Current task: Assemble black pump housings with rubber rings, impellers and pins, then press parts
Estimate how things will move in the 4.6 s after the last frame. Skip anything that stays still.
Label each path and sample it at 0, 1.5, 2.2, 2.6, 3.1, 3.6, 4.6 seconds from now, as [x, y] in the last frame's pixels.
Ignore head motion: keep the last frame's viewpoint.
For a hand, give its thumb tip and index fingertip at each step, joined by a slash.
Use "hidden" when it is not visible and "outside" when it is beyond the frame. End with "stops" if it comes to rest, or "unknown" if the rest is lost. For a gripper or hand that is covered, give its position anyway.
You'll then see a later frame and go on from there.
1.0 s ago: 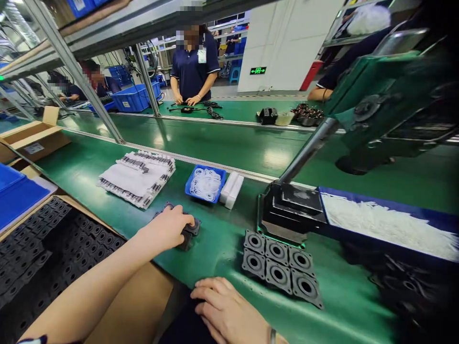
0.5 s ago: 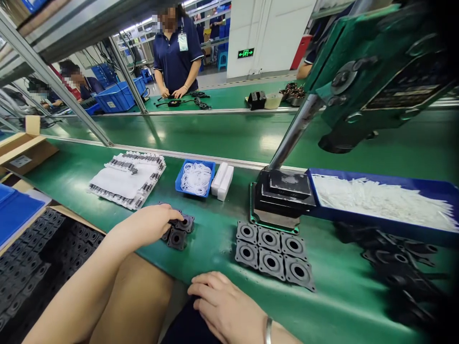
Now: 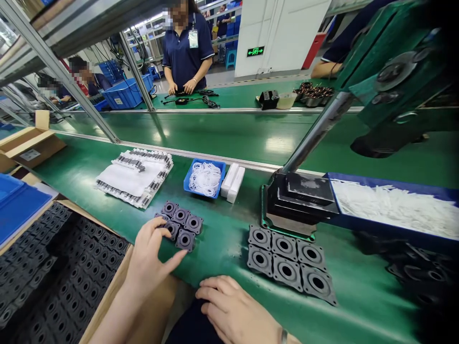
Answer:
black pump housing: [181, 216] [181, 216] [181, 218] [184, 211] [183, 215] [185, 219] [193, 221]
black pump housing: [194, 223] [192, 222] [193, 225] [195, 225] [197, 224] [200, 223] [208, 228]
black pump housing: [171, 230] [172, 233] [169, 230] [178, 232] [179, 233] [180, 235] [186, 238]
black pump housing: [185, 240] [189, 246] [191, 241] [191, 241] [191, 241] [195, 242] [203, 248]
left hand: [176, 242]/[168, 236] [182, 257]/[191, 250] [174, 249]/[171, 233] [182, 254]/[180, 234] [184, 253]/[182, 233] [194, 254]/[180, 216] [201, 261]/[195, 209]
right hand: [208, 316]/[202, 317] [199, 231]/[193, 225] [187, 216]/[180, 216] [188, 213]/[186, 212] [186, 216]/[185, 216] [200, 219]/[193, 210] [222, 271]/[211, 239]

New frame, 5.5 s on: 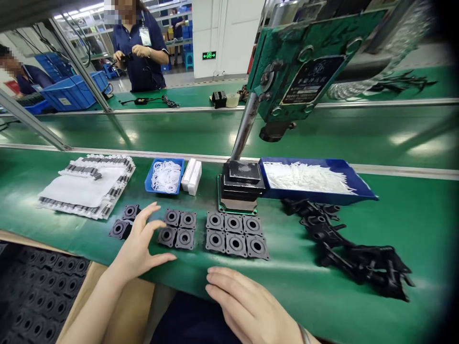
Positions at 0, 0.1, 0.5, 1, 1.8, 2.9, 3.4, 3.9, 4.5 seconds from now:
black pump housing: [131, 212] [131, 212] [131, 212] [131, 212] [131, 212] [131, 212] [131, 212] [134, 214] [148, 222]
black pump housing: [188, 220] [188, 220] [188, 220] [188, 220] [188, 220] [200, 219] [203, 223] [207, 227] [207, 227]
black pump housing: [119, 228] [119, 228] [119, 228] [119, 228] [119, 228] [119, 228] [119, 228] [129, 233] [143, 240]
black pump housing: [167, 235] [168, 235] [134, 255] [131, 257] [149, 252] hidden hidden [187, 242] [187, 242]
black pump housing: [185, 239] [185, 239] [185, 239] [185, 239] [185, 239] [194, 236] [207, 250] stops
group of six black pump housings: [235, 234] [235, 234] [235, 234] [235, 234] [235, 234] [235, 233] [241, 244] [236, 244] [236, 244]
left hand: [174, 251]/[170, 224] [170, 249]/[166, 236] [140, 256]/[126, 242] [132, 260]/[133, 243] [156, 256]/[147, 240] [206, 259]/[209, 209] [222, 274]/[218, 219] [138, 218]/[132, 205] [162, 261]/[146, 209]
right hand: [228, 300]/[206, 289] [225, 303]/[202, 293] [221, 303]/[202, 295] [217, 303]/[201, 299] [214, 302]/[200, 296] [226, 257]/[220, 214] [231, 262]/[220, 225] [234, 249]/[220, 217] [245, 256]/[232, 223]

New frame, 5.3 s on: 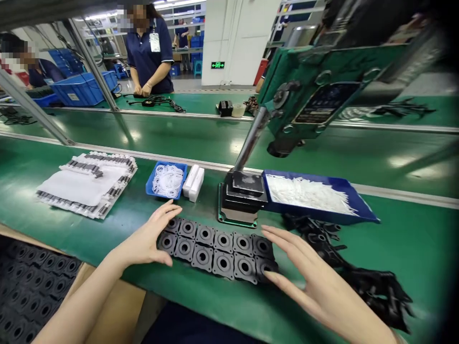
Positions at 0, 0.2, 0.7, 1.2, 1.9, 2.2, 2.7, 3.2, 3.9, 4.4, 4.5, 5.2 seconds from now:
bunch of white rubber rings: hidden hidden hidden hidden hidden hidden hidden [174, 172] [166, 171] [155, 166] [156, 171] [164, 219]
left hand: [176, 265]/[184, 210] [196, 280]/[198, 218] [198, 267]/[200, 222] [204, 272]/[206, 224] [209, 285]/[205, 221] [170, 191]/[168, 180] [171, 181]/[178, 177] [174, 182]/[175, 180] [169, 171]/[165, 170] [156, 161]/[157, 165] [157, 168]/[158, 171] [167, 216]/[169, 213]
right hand: [267, 270]/[261, 234] [238, 283]/[236, 231] [231, 274]/[223, 234] [227, 277]/[221, 233] [231, 273]/[225, 230] [273, 236]/[266, 222] [273, 231]/[265, 229] [275, 232]/[267, 230] [276, 230]/[268, 232] [278, 232]/[271, 233] [273, 231]/[265, 231] [165, 213]/[170, 209]

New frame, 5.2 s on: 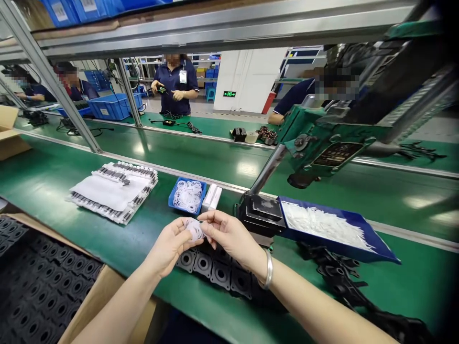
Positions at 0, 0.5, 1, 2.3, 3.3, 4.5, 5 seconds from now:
bunch of white rubber rings: [194, 230] [180, 233] [182, 239] [180, 236] [184, 255] [178, 252] [176, 254]
left hand: [199, 228]/[197, 225] [185, 231]/[185, 229] [187, 240]/[189, 233] [188, 234]/[189, 234] [183, 252]/[189, 245] [183, 248]/[185, 239] [176, 253]/[183, 240]
right hand: [199, 224]/[198, 222] [191, 222]/[192, 219] [185, 229]/[186, 223] [189, 233]/[187, 229] [191, 244]/[184, 234] [186, 245]/[184, 241] [181, 247]/[190, 248]

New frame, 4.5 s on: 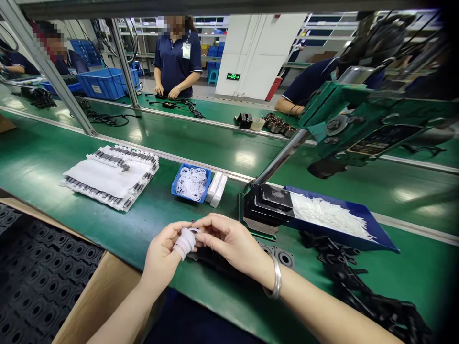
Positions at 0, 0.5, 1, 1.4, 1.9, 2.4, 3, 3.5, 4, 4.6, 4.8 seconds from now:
bunch of white rubber rings: [185, 243] [182, 243] [177, 242] [176, 245] [192, 256] [187, 244] [193, 244] [210, 259] [210, 261] [212, 249] [207, 246]
left hand: [190, 237]/[191, 228] [181, 242]/[189, 229] [178, 238]/[184, 232] [172, 240]/[185, 236] [188, 247]/[199, 249] [182, 240]/[195, 233] [190, 240]/[200, 234] [202, 250]/[217, 251] [203, 250]/[216, 252] [206, 243]/[221, 237] [202, 242]/[218, 237]
right hand: [195, 235]/[191, 232] [191, 239]/[198, 238] [190, 224]/[200, 230] [195, 222]/[201, 225] [210, 232]/[199, 224] [210, 234]/[209, 231] [211, 230]/[218, 237] [218, 227]/[221, 232] [232, 236]/[218, 229] [234, 239]/[237, 245] [240, 235]/[242, 242]

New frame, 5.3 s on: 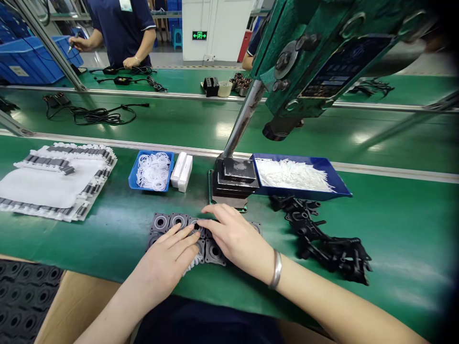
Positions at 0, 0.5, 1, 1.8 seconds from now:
bunch of white rubber rings: [194, 260] [188, 250] [193, 255] [190, 252]
white rubber ring: hidden hidden [206, 250] [217, 229]
left hand: [185, 252]/[200, 250] [180, 243]/[196, 236] [188, 247]/[203, 243] [188, 243]/[202, 241]
right hand: [211, 227]/[197, 222] [204, 247]/[205, 246] [210, 257]/[215, 255] [222, 224]/[226, 230]

